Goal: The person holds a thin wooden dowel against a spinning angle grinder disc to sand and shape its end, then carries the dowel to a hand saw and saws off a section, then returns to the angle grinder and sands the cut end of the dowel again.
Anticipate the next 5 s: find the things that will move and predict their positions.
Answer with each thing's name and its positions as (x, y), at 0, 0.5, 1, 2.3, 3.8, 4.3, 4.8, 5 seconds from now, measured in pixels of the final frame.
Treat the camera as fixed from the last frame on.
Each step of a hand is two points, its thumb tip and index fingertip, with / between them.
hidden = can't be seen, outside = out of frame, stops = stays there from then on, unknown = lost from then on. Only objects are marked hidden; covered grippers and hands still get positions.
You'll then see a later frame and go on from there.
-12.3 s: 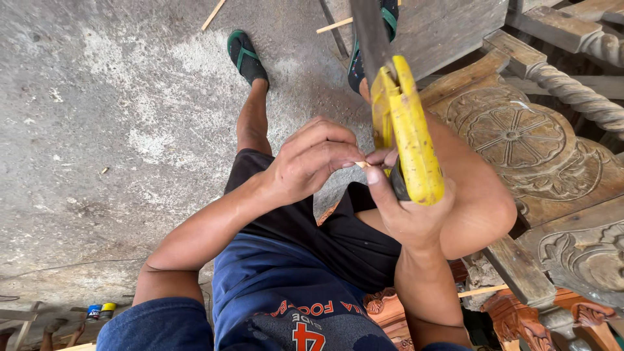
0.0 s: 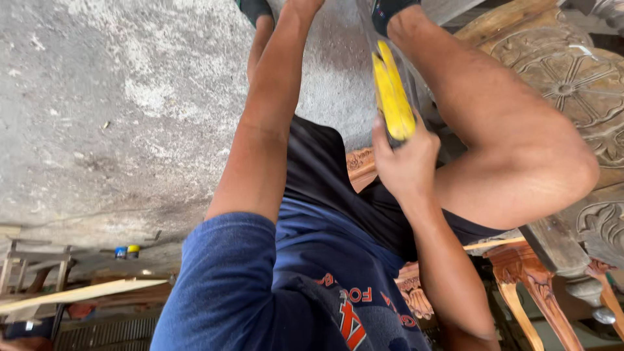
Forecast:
hand saw with yellow handle: (386, 59) (404, 113) (545, 203) outside outside (349, 281) hidden hidden
short thin wooden dowel: hidden hidden outside (459, 121) (323, 125) (26, 231) outside outside
short thin wooden dowel: hidden hidden outside (456, 54) (288, 110) outside outside outside
right hand: (378, 117)/(389, 106) (410, 200)/(417, 191) (508, 338)/(522, 316) (463, 151)/(499, 146) outside (60, 232)/(34, 219) outside outside

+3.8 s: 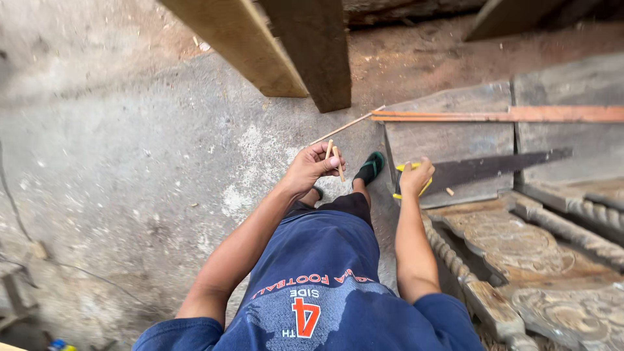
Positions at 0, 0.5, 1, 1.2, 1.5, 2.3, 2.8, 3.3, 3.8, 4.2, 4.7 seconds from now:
hand saw with yellow handle: (473, 171) (321, 208) hidden hidden hidden hidden hidden hidden hidden hidden hidden
short thin wooden dowel: (338, 164) (201, 160) (114, 156) (55, 142) outside outside outside outside outside outside outside
short thin wooden dowel: (329, 150) (184, 159) (96, 171) (56, 162) (10, 151) outside outside outside outside outside outside
left hand: (344, 154)/(347, 150) (192, 161)/(194, 153) (98, 170)/(113, 168) (58, 155)/(74, 161) (8, 149)/(23, 148) outside outside outside outside outside outside
right hand: (407, 143)/(430, 135) (211, 166)/(210, 157) (120, 138)/(124, 140) (40, 121)/(50, 123) outside outside outside outside outside outside outside

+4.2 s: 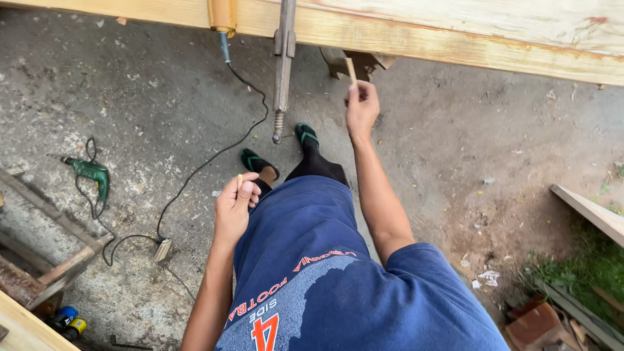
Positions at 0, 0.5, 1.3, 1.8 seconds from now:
short thin wooden dowel: (351, 73) (375, 70) (372, 71) (370, 66)
short thin wooden dowel: (240, 182) (243, 171) (252, 166) (250, 158)
left hand: (248, 182)/(256, 176) (252, 169)/(260, 165) (262, 165)/(269, 161) (256, 157)/(267, 166)
right hand: (353, 78)/(353, 77) (378, 74)/(372, 75) (380, 62)/(364, 68) (371, 68)/(360, 72)

